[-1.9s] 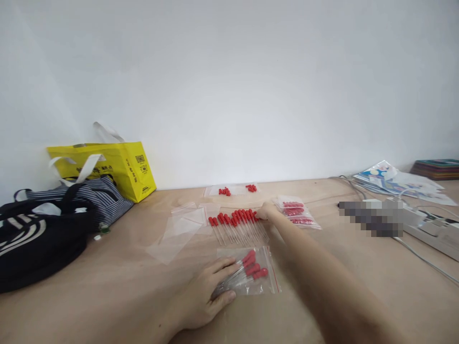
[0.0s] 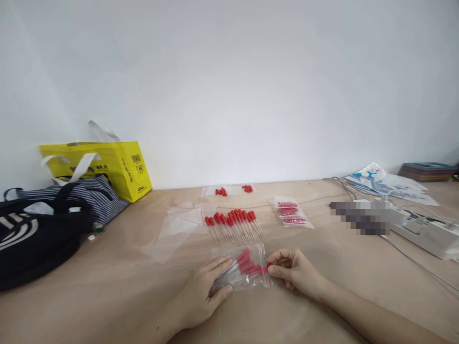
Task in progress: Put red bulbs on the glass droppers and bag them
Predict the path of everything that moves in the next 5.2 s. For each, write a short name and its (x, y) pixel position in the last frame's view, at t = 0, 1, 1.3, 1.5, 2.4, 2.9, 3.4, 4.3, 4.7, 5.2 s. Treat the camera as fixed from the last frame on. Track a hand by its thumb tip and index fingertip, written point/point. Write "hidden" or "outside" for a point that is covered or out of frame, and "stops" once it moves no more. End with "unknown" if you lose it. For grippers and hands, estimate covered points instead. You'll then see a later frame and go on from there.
clear zip bag with red seal: (240, 269) (236, 270) (235, 270) (229, 275) (203, 257) stops
left hand: (228, 288)/(234, 261) (228, 289)/(234, 259) (224, 287)/(232, 260) (211, 285)/(226, 263) (195, 288)/(202, 286) (192, 283)/(200, 283) (206, 273)/(213, 272) (206, 272)/(212, 270) (184, 277)/(193, 274) (186, 278)/(195, 278)
right hand: (268, 268)/(269, 267) (250, 279)/(251, 282) (260, 269)/(262, 269) (267, 264)/(257, 257) (227, 263)/(228, 263) (228, 263)/(234, 267) (222, 268)/(228, 268) (220, 268)/(224, 270) (222, 264)/(226, 267) (205, 271)/(210, 276)

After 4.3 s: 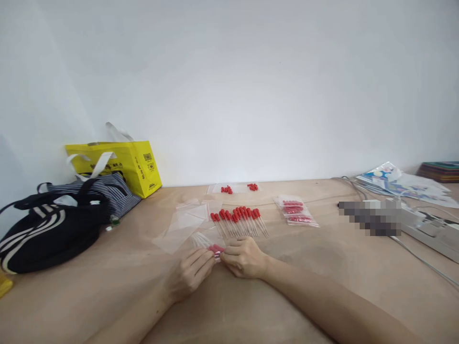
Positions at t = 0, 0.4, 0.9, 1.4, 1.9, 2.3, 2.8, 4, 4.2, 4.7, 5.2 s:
clear zip bag with red seal: (208, 247) (209, 245) (209, 246) (209, 250) (219, 244) (293, 219) (301, 226) (307, 227) stops
clear zip bag with red seal: (179, 233) (179, 233) (179, 233) (179, 233) (179, 233) (179, 233) (177, 232) (227, 264) (228, 264) (234, 265) (235, 263)
left hand: (211, 263)/(216, 262) (190, 266)/(198, 265) (192, 267)/(201, 268) (194, 276)/(201, 275) (185, 280)/(196, 267) (192, 267)/(200, 264) (199, 231)/(198, 224) (241, 289)/(244, 255) (239, 289)/(241, 250) (248, 288)/(249, 248) (239, 287)/(241, 246)
right hand: (224, 261)/(227, 263) (226, 257)/(229, 260) (210, 262)/(214, 267) (232, 252)/(232, 257) (241, 240)/(242, 243) (312, 226)/(313, 228) (320, 237)/(321, 241) (262, 264)/(256, 260) (261, 267)/(252, 264) (265, 298)/(247, 270) (270, 312)/(247, 282)

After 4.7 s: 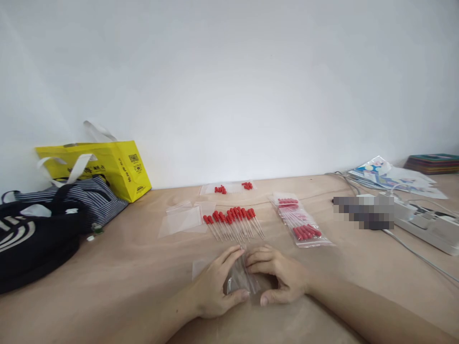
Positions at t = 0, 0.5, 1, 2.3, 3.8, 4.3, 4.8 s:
glass dropper with red bulb: (257, 222) (257, 222) (257, 222) (264, 239) (229, 277) (233, 271) (233, 271)
left hand: (244, 297)/(244, 252) (235, 297)/(236, 251) (234, 297)/(236, 255) (235, 295)/(237, 254) (235, 296)/(236, 255) (201, 227)/(207, 222) (203, 221)/(206, 220)
right hand: (262, 309)/(242, 277) (268, 324)/(243, 291) (250, 213)/(250, 216) (270, 215)/(271, 222) (243, 269)/(239, 270) (254, 257)/(251, 264) (260, 255)/(257, 257)

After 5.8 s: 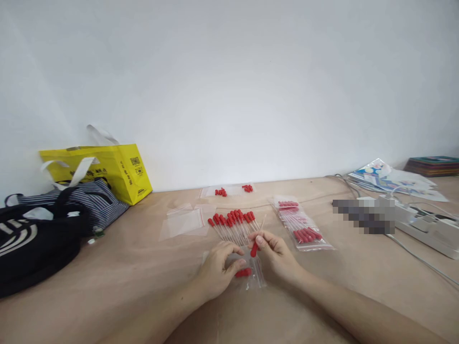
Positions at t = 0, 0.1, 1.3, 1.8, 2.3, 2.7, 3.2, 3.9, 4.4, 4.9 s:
glass dropper with red bulb: (258, 236) (262, 231) (250, 257) (234, 266) (234, 267) (234, 267) (234, 267) (234, 267) (234, 267) hidden
glass dropper with red bulb: (215, 230) (215, 230) (215, 230) (215, 230) (215, 230) (216, 230) (224, 236) (283, 235) (280, 248) (252, 268)
left hand: (242, 261)/(243, 258) (238, 266)/(239, 256) (223, 288)/(228, 258) (223, 287)/(229, 257) (208, 239)/(214, 232) (211, 227)/(213, 231) (228, 236)/(230, 239) (219, 284)/(227, 251) (222, 289)/(234, 258) (225, 290)/(234, 257)
right hand: (257, 237)/(247, 238) (262, 230)/(252, 231) (259, 261)/(252, 262) (250, 258)/(250, 261) (256, 250)/(256, 258) (256, 252)/(258, 261) (257, 241)/(251, 239) (290, 237)/(289, 239) (290, 248)/(287, 253) (263, 271)/(260, 267)

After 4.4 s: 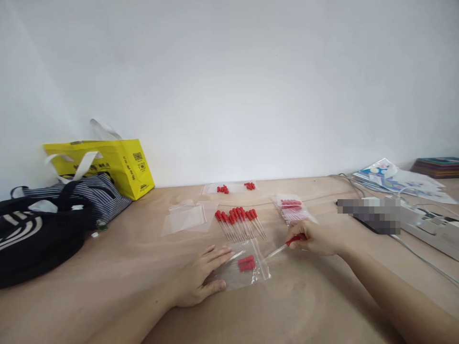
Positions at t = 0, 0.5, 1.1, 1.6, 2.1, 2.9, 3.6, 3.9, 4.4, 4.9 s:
glass dropper with red bulb: (283, 247) (255, 265) (236, 269) hidden hidden hidden hidden hidden hidden hidden
glass dropper with red bulb: (259, 223) (259, 223) (259, 223) (259, 223) (258, 222) (276, 231) (261, 253) (255, 265) (246, 269) (238, 273)
right hand: (293, 247)/(289, 251) (265, 268)/(262, 264) (250, 266)/(258, 261) (263, 219)/(262, 221) (252, 211)/(252, 212) (284, 210)/(285, 217) (273, 237)/(275, 239) (267, 254)/(268, 254) (262, 264)/(266, 266) (255, 275)/(260, 269)

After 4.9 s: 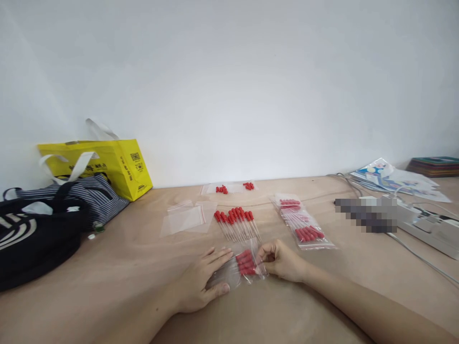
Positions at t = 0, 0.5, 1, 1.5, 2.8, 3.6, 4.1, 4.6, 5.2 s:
clear zip bag with red seal: (236, 267) (239, 272) (241, 273) (242, 276) (240, 273) (240, 271) (231, 279) (202, 244) (203, 240)
glass dropper with red bulb: (255, 225) (255, 225) (255, 224) (259, 222) (251, 256) (236, 263) hidden hidden hidden
right hand: (255, 276)/(259, 270) (261, 269)/(262, 267) (249, 212)/(250, 214) (257, 202)/(258, 206) (257, 250)/(263, 249) (248, 254)/(258, 253) (245, 260)/(252, 261) (224, 243)/(223, 242) (225, 246)/(221, 248)

